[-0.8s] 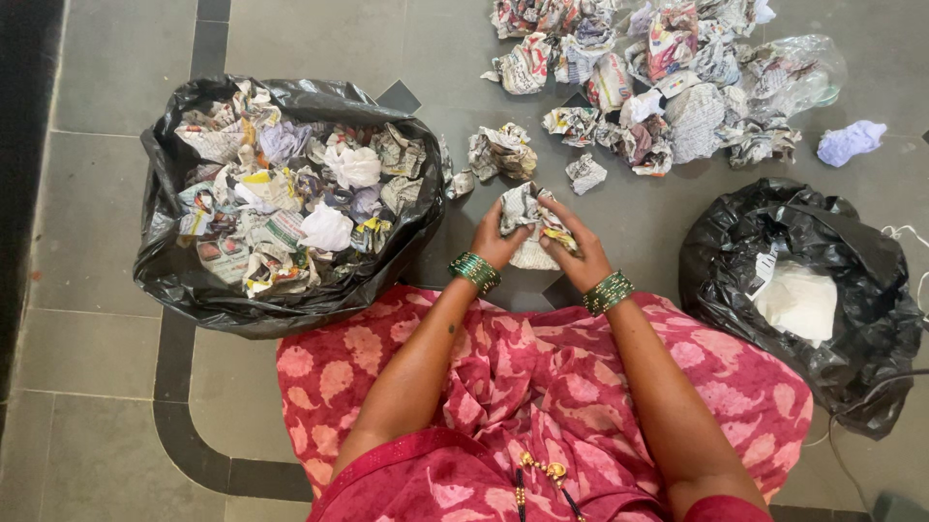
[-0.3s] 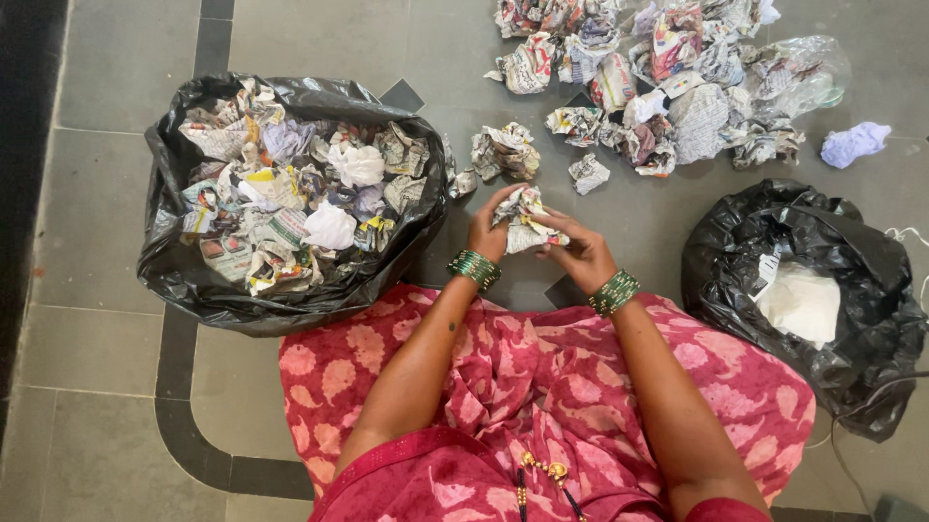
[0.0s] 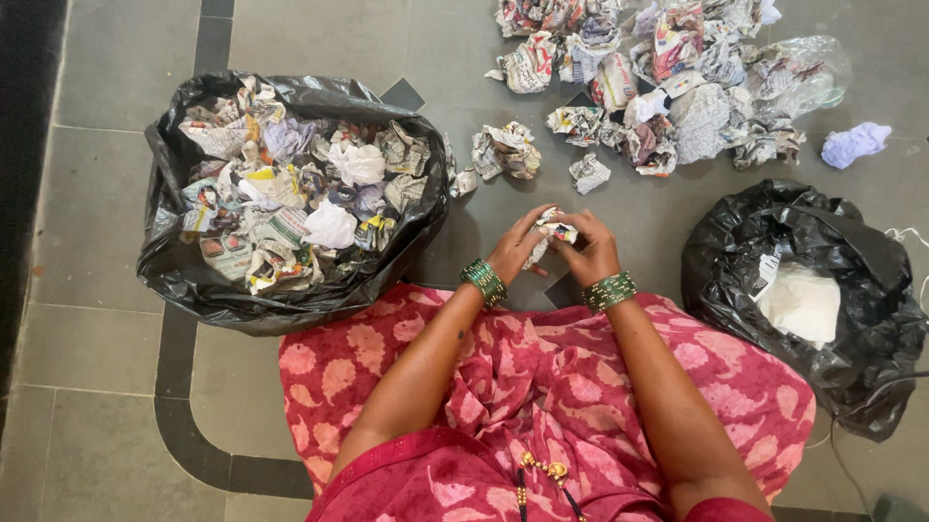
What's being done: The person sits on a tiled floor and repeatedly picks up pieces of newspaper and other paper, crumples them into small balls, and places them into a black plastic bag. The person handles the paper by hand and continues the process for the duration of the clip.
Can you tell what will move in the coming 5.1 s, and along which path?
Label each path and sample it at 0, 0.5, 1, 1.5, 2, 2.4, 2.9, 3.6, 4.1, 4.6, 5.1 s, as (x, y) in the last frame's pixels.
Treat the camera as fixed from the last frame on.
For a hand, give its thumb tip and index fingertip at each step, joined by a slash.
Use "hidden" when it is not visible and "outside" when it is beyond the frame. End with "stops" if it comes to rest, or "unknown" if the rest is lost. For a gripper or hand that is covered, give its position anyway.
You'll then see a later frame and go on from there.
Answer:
left hand: (543, 231)/(552, 207) (532, 226)/(550, 209) (540, 237)/(552, 220) (527, 232)/(543, 215) (544, 241)/(543, 214) (537, 234)/(536, 227) (538, 224)/(544, 210) (542, 222)/(551, 224) (546, 240)/(562, 249) (550, 234)/(554, 219) (525, 215)/(531, 236)
right hand: (556, 239)/(555, 217) (549, 234)/(550, 217) (547, 242)/(543, 211) (567, 227)/(558, 208) (557, 234)/(545, 219) (544, 245)/(543, 216) (562, 228)/(551, 215) (525, 257)/(542, 201) (555, 227)/(545, 235) (562, 224)/(549, 219) (539, 241)/(547, 228)

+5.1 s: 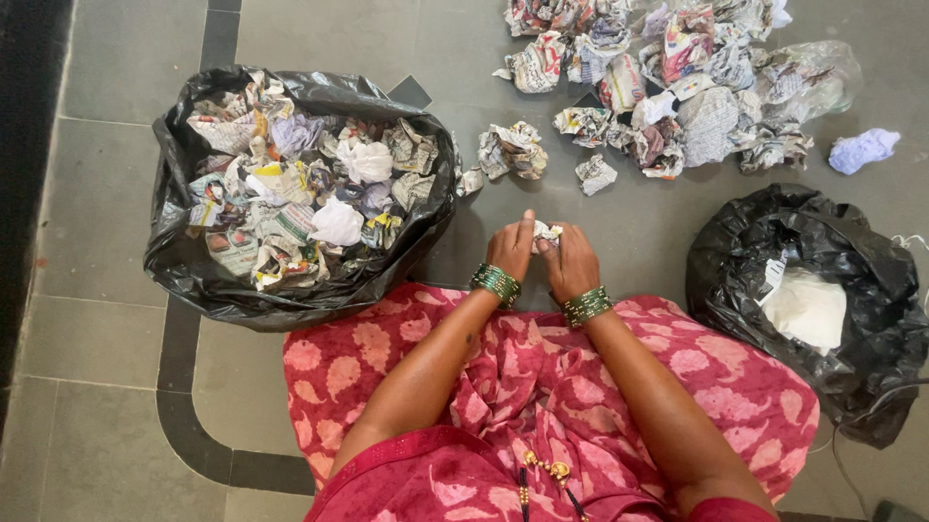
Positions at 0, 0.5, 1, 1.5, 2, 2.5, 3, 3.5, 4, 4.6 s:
crumpled newspaper piece: (546, 236) (548, 245) (549, 244) (544, 248) (548, 246) (535, 239) (537, 244) (561, 239) (514, 210) (374, 146)
left hand: (528, 213)/(533, 235) (557, 226)/(546, 229) (552, 224)/(550, 221) (535, 214)/(539, 216) (551, 229)/(549, 211) (520, 212)/(530, 200) (510, 212)/(523, 187) (567, 255)/(567, 206) (515, 221)/(514, 183) (385, 168)/(353, 112)
right hand: (542, 240)/(549, 227) (563, 234)/(556, 250) (562, 227)/(553, 208) (552, 233)/(546, 222) (562, 232)/(549, 221) (533, 242)/(533, 210) (524, 239)/(534, 223) (590, 216)/(561, 222) (528, 218)/(528, 175) (578, 186)/(585, 160)

